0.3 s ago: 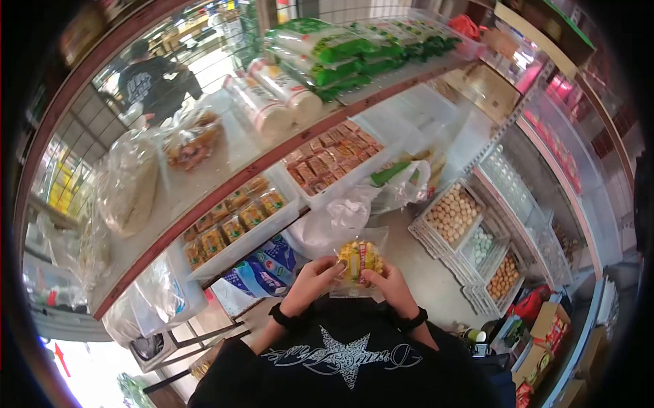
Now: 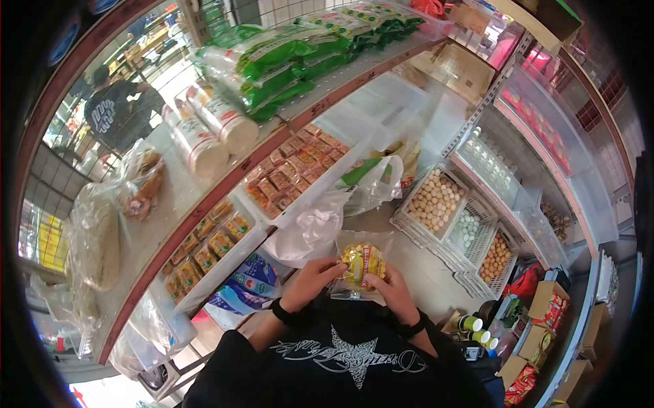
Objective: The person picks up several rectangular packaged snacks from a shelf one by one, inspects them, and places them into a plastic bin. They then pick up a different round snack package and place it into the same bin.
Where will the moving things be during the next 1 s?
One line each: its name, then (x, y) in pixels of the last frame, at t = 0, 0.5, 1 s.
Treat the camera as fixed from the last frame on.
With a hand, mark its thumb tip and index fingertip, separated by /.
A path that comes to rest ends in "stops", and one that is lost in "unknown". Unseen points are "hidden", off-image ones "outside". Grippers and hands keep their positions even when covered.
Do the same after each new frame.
round yellow snack in clear wrapper: (362, 265) (396, 177) (403, 136)
left hand: (341, 269)/(342, 274) (379, 173)/(378, 172) (391, 138)/(386, 134)
right hand: (365, 277)/(363, 266) (403, 193)/(404, 186) (418, 127)/(414, 124)

